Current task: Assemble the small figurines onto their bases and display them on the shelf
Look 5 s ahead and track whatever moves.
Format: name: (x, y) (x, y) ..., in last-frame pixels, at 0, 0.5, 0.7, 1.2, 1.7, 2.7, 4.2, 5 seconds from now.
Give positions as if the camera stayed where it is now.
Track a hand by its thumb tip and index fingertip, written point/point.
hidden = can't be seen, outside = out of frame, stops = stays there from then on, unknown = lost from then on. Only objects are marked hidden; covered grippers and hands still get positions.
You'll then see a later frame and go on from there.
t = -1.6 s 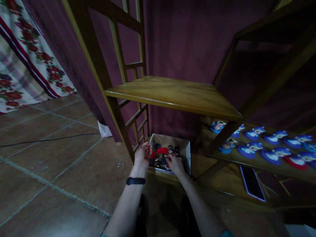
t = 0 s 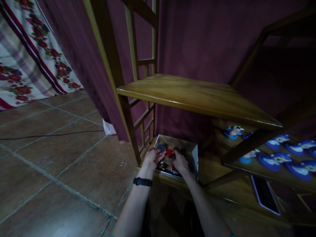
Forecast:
dark gray round base: (161, 149) (171, 151) (172, 152) (173, 152) (174, 153) stops
left hand: (161, 150)/(159, 148) (170, 153)/(169, 150) (172, 154)/(170, 150) (173, 153)/(172, 152) (174, 153)/(173, 153) (177, 154)/(175, 154) (175, 154)/(175, 154) (175, 153)/(174, 148)
right hand: (172, 159)/(171, 155) (181, 149)/(180, 146) stops

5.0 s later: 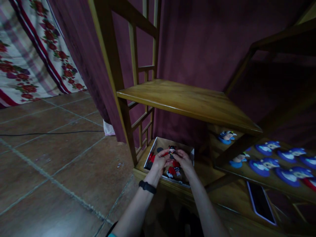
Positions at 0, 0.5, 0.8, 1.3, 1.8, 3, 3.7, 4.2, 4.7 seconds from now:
left hand: (171, 155)/(170, 150) (171, 156)/(171, 154) (172, 157)/(172, 154) (171, 159)/(172, 157) (169, 156)/(171, 152) (170, 155)/(168, 152) (170, 152)/(168, 148) (170, 154)/(168, 152) (170, 155)/(168, 154)
right hand: (174, 154)/(174, 152) (173, 155)/(173, 155) (173, 156)/(173, 156) (173, 159)/(173, 158) (174, 155)/(173, 151) (174, 154)/(174, 149) (176, 153)/(175, 149) (176, 155)/(176, 152) (176, 155)/(175, 152)

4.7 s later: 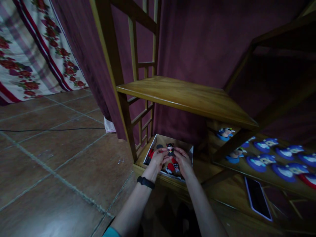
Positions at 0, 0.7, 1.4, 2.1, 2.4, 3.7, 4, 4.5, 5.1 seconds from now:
small black-haired figurine in dark outfit: (170, 149) (170, 147) (171, 149) (170, 146) (170, 145) (174, 153) (175, 164) (169, 173) (173, 180)
dark gray round base: (170, 154) (170, 151) (169, 152) (170, 151) (172, 150) (171, 157) (173, 169) (167, 177) (170, 186)
left hand: (169, 152)/(167, 151) (169, 155)/(167, 149) (173, 158)/(171, 147) (173, 155)/(171, 148) (172, 154)/(171, 148) (174, 164)/(174, 154) (176, 177)/(177, 168) (171, 183)/(171, 173) (173, 194)/(174, 185)
right hand: (175, 152)/(175, 149) (173, 153)/(173, 148) (174, 153)/(173, 148) (176, 152)/(175, 147) (177, 152)/(176, 146) (176, 161)/(177, 155) (179, 173)/(180, 168) (174, 179)/(175, 173) (177, 188)/(178, 181)

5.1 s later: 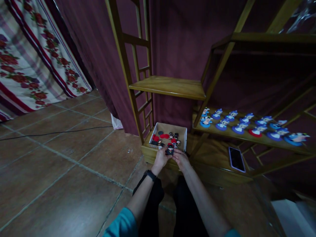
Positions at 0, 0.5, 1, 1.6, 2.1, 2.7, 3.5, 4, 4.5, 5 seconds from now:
left hand: (171, 157)/(171, 152) (171, 154)/(173, 149) (170, 154)/(172, 147) (171, 152)/(175, 146) (172, 153)/(175, 147) (174, 155)/(173, 150) (174, 152)/(173, 147) (170, 150)/(169, 148) stops

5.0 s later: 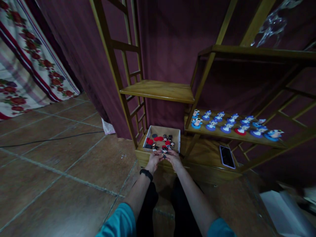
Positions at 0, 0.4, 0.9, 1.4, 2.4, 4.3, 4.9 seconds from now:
small black-haired figurine in dark outfit: (164, 151) (164, 151) (163, 151) (164, 149) (165, 158) (163, 156) (162, 157)
dark gray round base: (164, 155) (164, 155) (164, 155) (164, 153) (162, 162) (160, 161) (160, 161)
left hand: (164, 154)/(162, 152) (163, 153)/(161, 151) (162, 153)/(161, 152) (166, 156)/(164, 150) (165, 167)/(164, 159) (166, 166)/(164, 161) (166, 165)/(163, 159)
right hand: (166, 154)/(167, 151) (167, 154)/(167, 151) (167, 154)/(167, 151) (167, 153)/(168, 150) (167, 163)/(167, 159) unknown

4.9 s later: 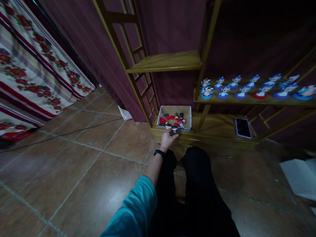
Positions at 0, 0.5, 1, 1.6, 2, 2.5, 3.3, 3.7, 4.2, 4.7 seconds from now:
small black-haired figurine in dark outfit: (174, 130) (174, 129) (177, 129) (180, 131) (183, 130) (183, 132) (177, 130) (177, 130) (175, 131) hidden
dark gray round base: (172, 133) (173, 133) (177, 133) (179, 134) hidden hidden (175, 133) (175, 133) (174, 134) hidden

